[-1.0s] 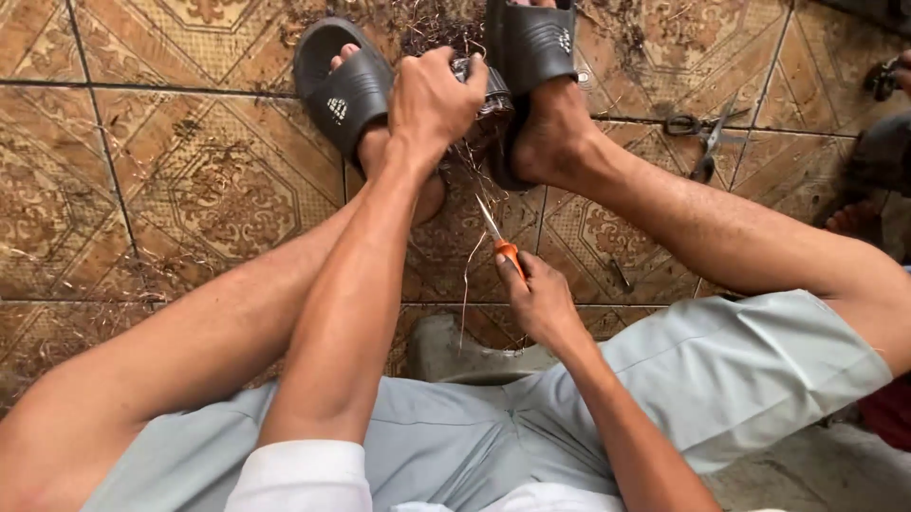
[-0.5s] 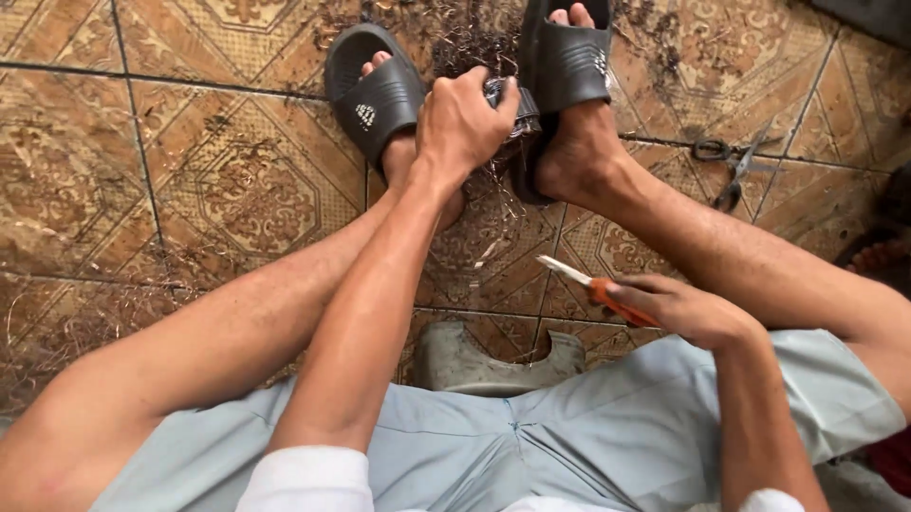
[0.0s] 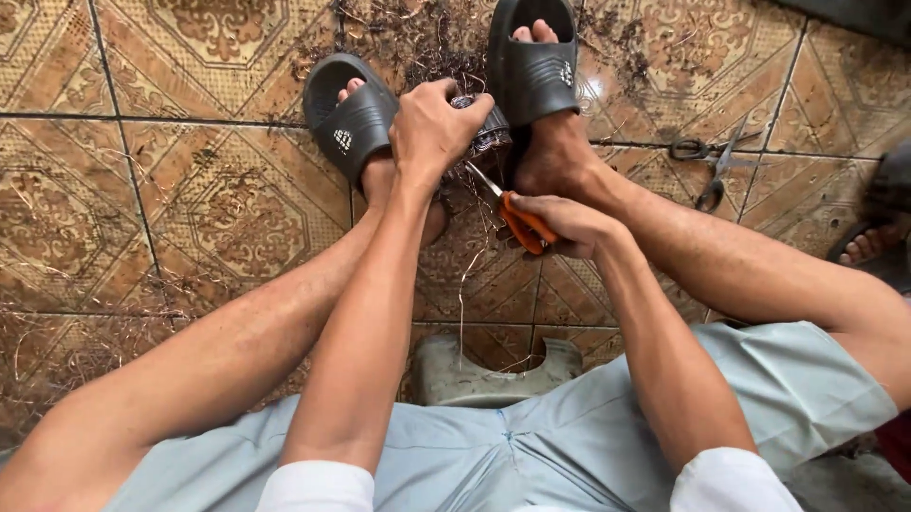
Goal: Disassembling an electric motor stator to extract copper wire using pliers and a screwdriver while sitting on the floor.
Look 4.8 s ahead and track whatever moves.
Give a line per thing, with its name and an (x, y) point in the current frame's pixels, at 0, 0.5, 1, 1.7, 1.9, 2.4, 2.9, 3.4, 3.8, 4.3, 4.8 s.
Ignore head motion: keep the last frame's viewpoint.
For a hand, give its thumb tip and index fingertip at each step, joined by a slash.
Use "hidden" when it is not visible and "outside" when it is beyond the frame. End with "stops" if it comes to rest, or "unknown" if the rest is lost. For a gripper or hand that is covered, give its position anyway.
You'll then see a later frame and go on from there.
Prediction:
orange-handled long-nose pliers: (512, 209) (503, 196) (500, 227) (513, 218) (507, 201) (500, 196) (491, 192) (494, 190) (490, 199) (494, 198) (503, 209)
left hand: (487, 95)/(457, 99) (495, 94)/(453, 101) (485, 110)/(459, 124) (486, 108)/(460, 117) (484, 102)/(458, 114) (485, 104)/(459, 120) (482, 104)/(459, 122) (486, 109)/(465, 106) (483, 111)/(461, 116) stops
right hand: (514, 193)/(503, 217) (502, 184)/(498, 212) (511, 147)/(490, 38) (525, 170)/(509, 112) (516, 198)/(500, 207) (497, 200)/(498, 225) (488, 209)/(499, 210) (495, 176)/(483, 198) (487, 205)/(491, 215) (502, 204)/(496, 223) (513, 197)/(497, 207)

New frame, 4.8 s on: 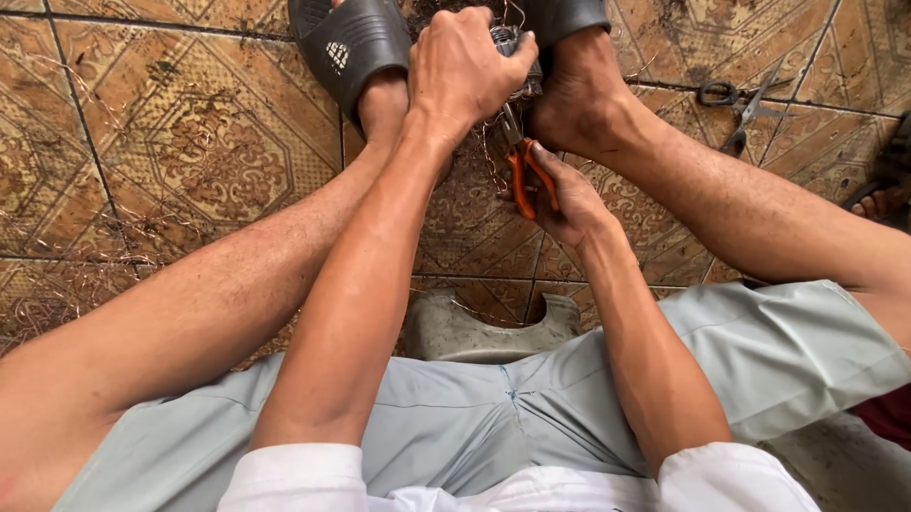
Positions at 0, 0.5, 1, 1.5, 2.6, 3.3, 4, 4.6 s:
orange-handled long-nose pliers: (522, 158) (511, 148) (510, 141) (509, 144) (582, 220) (565, 168) (540, 167) (515, 162)
left hand: (520, 32)/(489, 49) (520, 32)/(488, 51) (522, 48)/(504, 25) (519, 43)/(499, 18) (510, 32)/(488, 51) (510, 27)/(475, 14) (512, 33)/(486, 44) (509, 29)/(486, 49)
right hand: (536, 144)/(514, 156) (509, 160)/(508, 167) (508, 163)/(520, 161) (536, 95)/(513, 10) (544, 83)/outside (576, 171)/(558, 182) (531, 76)/outside (516, 89)/(510, 65)

